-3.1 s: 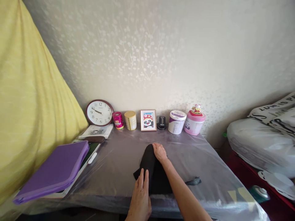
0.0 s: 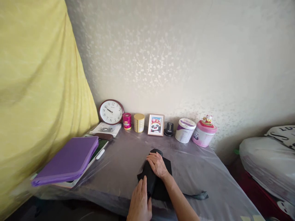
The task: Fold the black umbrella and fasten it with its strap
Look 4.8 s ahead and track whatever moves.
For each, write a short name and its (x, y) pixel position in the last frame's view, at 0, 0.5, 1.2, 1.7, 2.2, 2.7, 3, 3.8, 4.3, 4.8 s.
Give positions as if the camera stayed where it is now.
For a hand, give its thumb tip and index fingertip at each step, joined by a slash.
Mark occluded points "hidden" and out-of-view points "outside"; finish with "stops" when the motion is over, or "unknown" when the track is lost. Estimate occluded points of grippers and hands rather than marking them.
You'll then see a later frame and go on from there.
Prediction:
right hand: (149, 159)/(145, 160) (170, 157)/(168, 155) (164, 167)/(166, 162) (154, 163)/(156, 157) (149, 165)/(149, 160) (149, 169)/(145, 165) (151, 174)/(146, 170) (167, 156)/(164, 154) (163, 162)/(159, 160) (161, 165)/(157, 162)

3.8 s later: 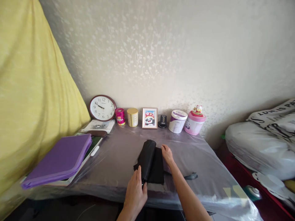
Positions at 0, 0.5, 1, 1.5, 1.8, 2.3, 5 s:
right hand: (162, 146)/(159, 145) (158, 151)/(154, 150) (156, 155)/(153, 153) (155, 154)/(152, 151) (154, 151)/(153, 147) (148, 147)/(154, 144) (157, 155)/(155, 152)

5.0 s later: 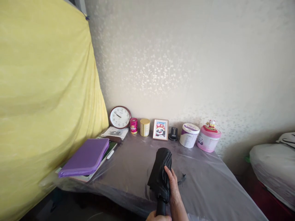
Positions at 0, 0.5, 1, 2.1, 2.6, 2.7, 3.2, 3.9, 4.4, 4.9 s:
black folding umbrella: (160, 176) (161, 174) (163, 175) (162, 179) (162, 183) (163, 182) (163, 183) (162, 178) (158, 177) (157, 175)

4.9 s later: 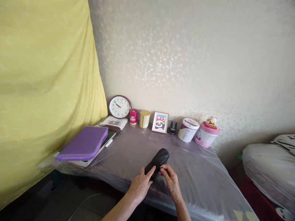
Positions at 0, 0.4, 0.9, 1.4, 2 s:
left hand: (149, 181)/(155, 167) (149, 183)/(152, 168) (141, 190)/(147, 168) (138, 189)/(147, 168) (139, 188)/(145, 168)
right hand: (162, 168)/(160, 167) (154, 163)/(152, 163) (162, 156)/(160, 155) (153, 162)/(147, 160) (183, 172)/(180, 170)

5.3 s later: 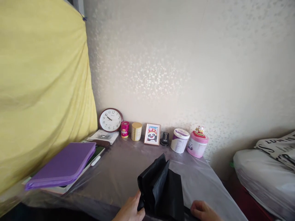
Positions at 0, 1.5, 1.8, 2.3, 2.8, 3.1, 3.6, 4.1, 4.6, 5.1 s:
left hand: (142, 209)/(145, 190) (144, 220)/(151, 189) (143, 220)/(155, 192) (144, 216)/(155, 192) outside/(153, 191) outside/(152, 189) outside/(152, 190) outside/(152, 193) (149, 216)/(152, 197) (145, 220)/(154, 193)
right hand: (191, 209)/(192, 215) (150, 171)/(148, 172) (152, 170)/(150, 170) (152, 177)/(149, 180) (166, 163)/(165, 164) (185, 179)/(184, 178) (178, 186)/(176, 189) (156, 169)/(155, 170) (153, 171)/(152, 172) (148, 185)/(144, 186)

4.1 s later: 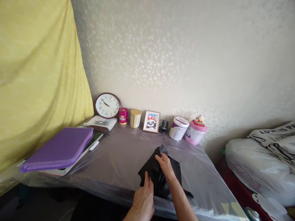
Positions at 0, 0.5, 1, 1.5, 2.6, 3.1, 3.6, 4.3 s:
left hand: (145, 203)/(152, 175) (149, 194)/(152, 178) (145, 197)/(153, 174) (144, 199)/(154, 173) (145, 197)/(153, 171) (144, 201)/(152, 171) (145, 201)/(150, 180) (148, 198)/(156, 173)
right hand: (156, 154)/(155, 155) (153, 156)/(151, 157) (148, 168)/(144, 169) (155, 154)/(152, 155) (178, 171)/(175, 173) (171, 158)/(168, 160) (156, 154)/(157, 151) (149, 160)/(146, 166)

